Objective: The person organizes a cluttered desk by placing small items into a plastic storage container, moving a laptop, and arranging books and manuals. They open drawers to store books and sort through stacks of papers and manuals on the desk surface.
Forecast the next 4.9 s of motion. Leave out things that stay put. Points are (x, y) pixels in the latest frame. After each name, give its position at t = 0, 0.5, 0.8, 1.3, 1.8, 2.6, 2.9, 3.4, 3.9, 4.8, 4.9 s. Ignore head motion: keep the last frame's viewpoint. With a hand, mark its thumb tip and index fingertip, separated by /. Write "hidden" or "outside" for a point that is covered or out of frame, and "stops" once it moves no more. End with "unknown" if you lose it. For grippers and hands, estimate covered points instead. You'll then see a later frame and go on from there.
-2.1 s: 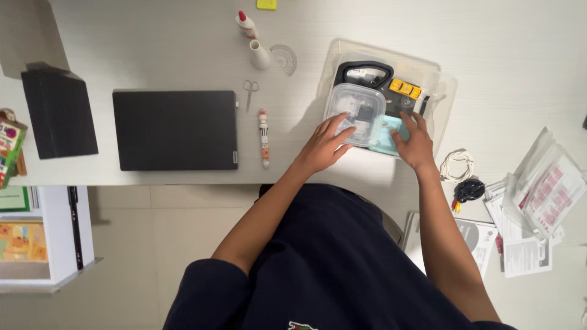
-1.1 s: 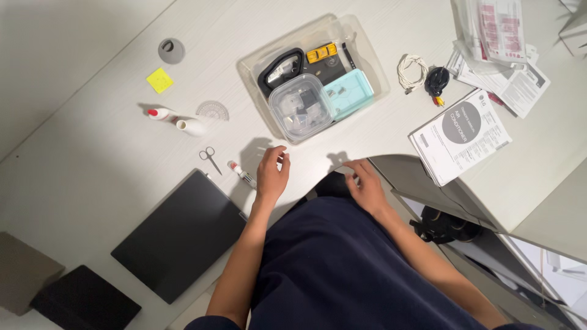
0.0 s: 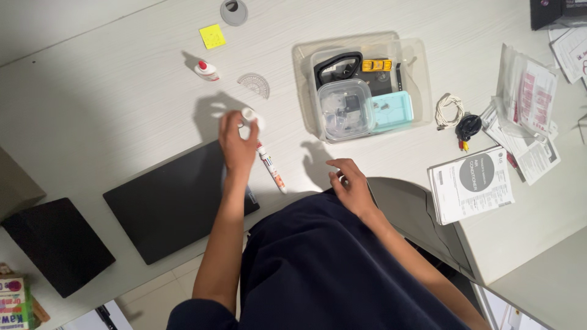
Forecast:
small white vase: (253, 121) (339, 163) (374, 138) (409, 74) (398, 81) stops
left hand: (255, 122)/(246, 115) (338, 171)/(337, 152) (359, 160)/(352, 139) (352, 156)/(344, 139) (350, 152)/(343, 138) (351, 155)/(344, 140) (353, 155)/(347, 141) (332, 154)/(328, 145) (281, 170)/(265, 170) (320, 168)/(316, 159) (327, 173)/(323, 164)
right hand: (331, 174)/(327, 162) (341, 169)/(343, 151) (391, 143)/(396, 128) (424, 77)/(429, 65) (412, 77)/(413, 65) (413, 78)/(416, 66) (413, 83)/(424, 59) (392, 110)/(396, 95) (340, 161)/(336, 153) (376, 187)/(375, 178) (384, 188)/(384, 179)

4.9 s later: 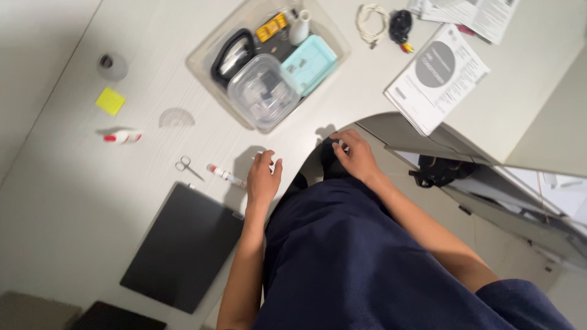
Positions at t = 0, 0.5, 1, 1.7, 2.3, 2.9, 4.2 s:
multicolor pen: (229, 177) (229, 177) (229, 177) (229, 177) (229, 177) (229, 177) (278, 136)
air conditioner manual: (437, 79) (437, 79) (443, 77) (448, 82) (448, 78) (454, 68) (454, 68)
left hand: (280, 160)/(273, 154) (323, 141)/(318, 133) (398, 100)/(394, 86) (419, 106)/(412, 102) (402, 99)/(395, 92) (295, 155)/(290, 162) (287, 171)/(283, 161)
right hand: (336, 145)/(332, 137) (391, 125)/(392, 115) (458, 102)/(464, 93) (476, 91)/(490, 79) (475, 77)/(488, 59) (403, 79)/(399, 69) (277, 134)/(268, 101)

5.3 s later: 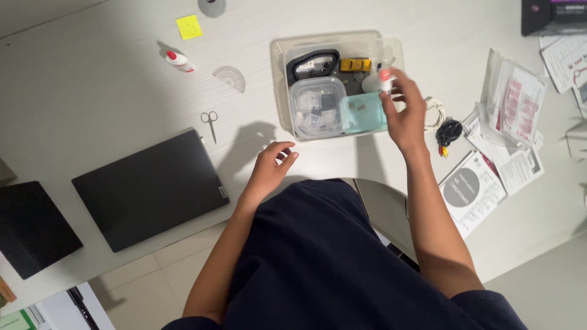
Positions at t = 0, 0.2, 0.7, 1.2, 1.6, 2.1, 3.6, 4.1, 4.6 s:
multicolor pen: (386, 82) (358, 106) (364, 109) (365, 96) (368, 97) (430, 78) (396, 127) stops
left hand: (297, 155)/(295, 145) (296, 154)/(293, 144) (314, 144)/(310, 136) (317, 142)/(313, 136) (318, 144)/(315, 137) (307, 139)/(300, 132) (287, 127)/(279, 119) (287, 120)/(287, 113) (292, 102)/(296, 96)
right hand: (381, 95)/(391, 70) (362, 111)/(352, 99) (368, 117)/(361, 102) (367, 105)/(369, 91) (374, 109)/(377, 92) (419, 94)/(428, 82) (375, 134)/(393, 122) (354, 174)/(371, 161) (418, 163)/(430, 155)

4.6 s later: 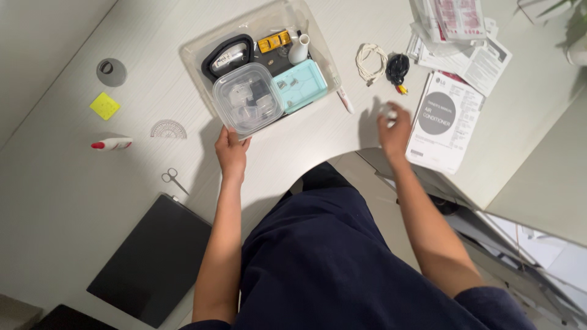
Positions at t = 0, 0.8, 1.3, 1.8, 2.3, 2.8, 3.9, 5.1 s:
coiled black RCA cable: (397, 70) (353, 53) (302, 71) (297, 66) stops
coiled white cable: (371, 62) (371, 62) (371, 62) (371, 62) (370, 61) (379, 33) outside outside
large clear plastic storage bin: (261, 68) (261, 68) (261, 68) (261, 68) (261, 68) (261, 68) (261, 68) (263, 46)
left hand: (231, 126)/(234, 116) (272, 105)/(266, 96) (277, 103)/(266, 93) (274, 105)/(267, 95) (272, 105)/(266, 96) (262, 111)/(255, 102) (248, 132)/(226, 119) (245, 117)/(237, 107)
right hand: (381, 116)/(389, 103) (351, 77)/(357, 42) (313, 88)/(299, 63) (320, 76)/(315, 51) (378, 60)/(381, 40) (393, 27)/(394, 16) (302, 98)/(300, 86) (312, 80)/(327, 67)

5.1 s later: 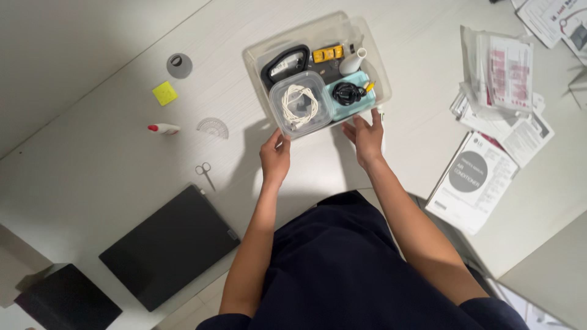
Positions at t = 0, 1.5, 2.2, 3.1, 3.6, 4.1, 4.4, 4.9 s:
large clear plastic storage bin: (318, 76) outside stops
dark gray laptop: (170, 248) (170, 248) (170, 248) (170, 248) (176, 245) (182, 243) stops
left hand: (288, 136)/(283, 125) (319, 43)/(301, 35) (268, 199)/(263, 185) (224, 285)/(213, 281) (152, 300)/(144, 299) (136, 284)/(127, 283) (133, 284)/(134, 283) (131, 286)/(131, 281)
right hand: (358, 117)/(374, 108) (371, 25)/(383, 8) (323, 157)/(320, 142) (294, 209)/(288, 202) (241, 236)/(238, 226) (212, 236)/(221, 220) (214, 233)/(224, 218) (215, 229)/(228, 214)

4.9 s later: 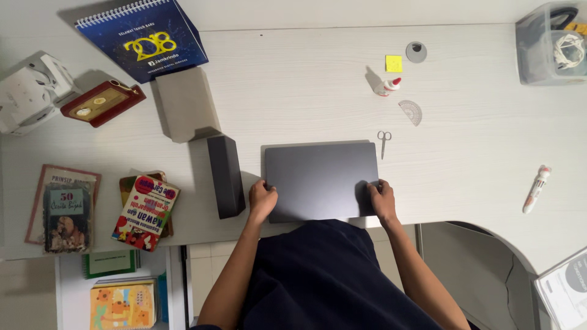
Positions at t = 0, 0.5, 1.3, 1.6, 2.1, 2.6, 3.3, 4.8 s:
dark gray laptop: (322, 182) (317, 148) (308, 79) (313, 72) (317, 63) stops
left hand: (273, 187)/(269, 185) (264, 149)/(261, 149) (261, 74)/(258, 82) (267, 68)/(264, 76) (276, 65)/(264, 69) (278, 68)/(264, 68) (291, 125)/(282, 111) (261, 235)/(258, 225)
right hand: (370, 184)/(378, 181) (369, 153)/(377, 148) (354, 83)/(361, 79) (358, 78)/(362, 75) (362, 68)/(366, 65) (362, 66)/(371, 62) (348, 146)/(357, 131) (306, 220)/(308, 200)

